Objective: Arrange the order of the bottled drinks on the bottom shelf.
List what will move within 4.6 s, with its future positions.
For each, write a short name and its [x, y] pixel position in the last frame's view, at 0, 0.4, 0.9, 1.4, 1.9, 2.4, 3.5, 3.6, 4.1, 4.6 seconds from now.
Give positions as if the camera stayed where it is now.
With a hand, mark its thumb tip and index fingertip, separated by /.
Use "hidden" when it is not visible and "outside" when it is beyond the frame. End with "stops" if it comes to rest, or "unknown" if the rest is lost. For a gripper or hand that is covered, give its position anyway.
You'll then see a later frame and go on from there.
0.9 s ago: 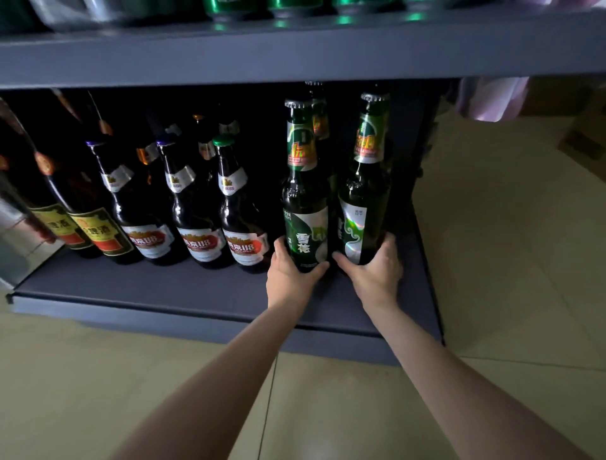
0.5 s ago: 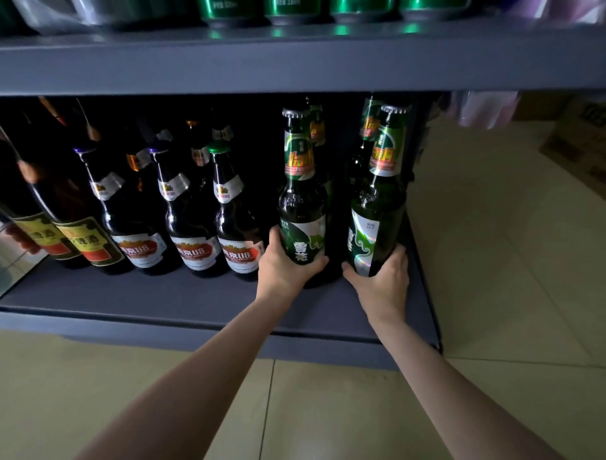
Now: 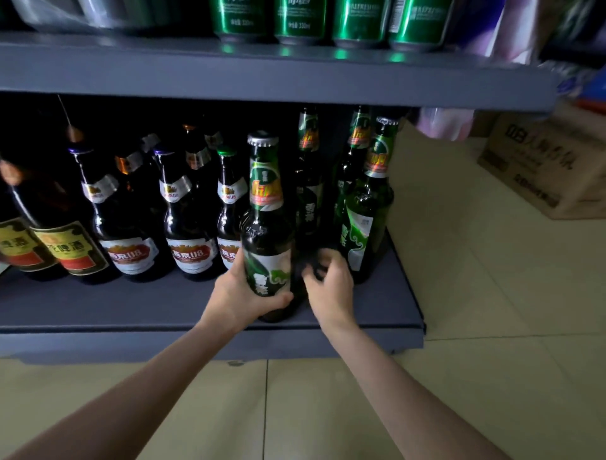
green Snow beer bottle: [268, 237] [259, 241] [261, 237] [259, 238] [302, 202] [301, 199] [301, 197] [300, 197] [302, 199] [302, 202]
left hand: [291, 295]/[268, 253] [278, 303]/[257, 254] [278, 304]/[256, 255] [278, 305]/[256, 256] [320, 256]/[288, 229] [317, 255]/[284, 222] [319, 254]/[279, 236] [318, 256]/[278, 236] [320, 260]/[281, 248] [319, 261]/[281, 241]
right hand: [304, 267]/[317, 252] [289, 234]/[323, 209] [298, 228]/[320, 208] [290, 248]/[319, 223] [308, 292]/[317, 263] [306, 283]/[314, 256] [342, 254]/[369, 223] [345, 255]/[367, 223] [334, 262]/[363, 244] [334, 263]/[363, 252]

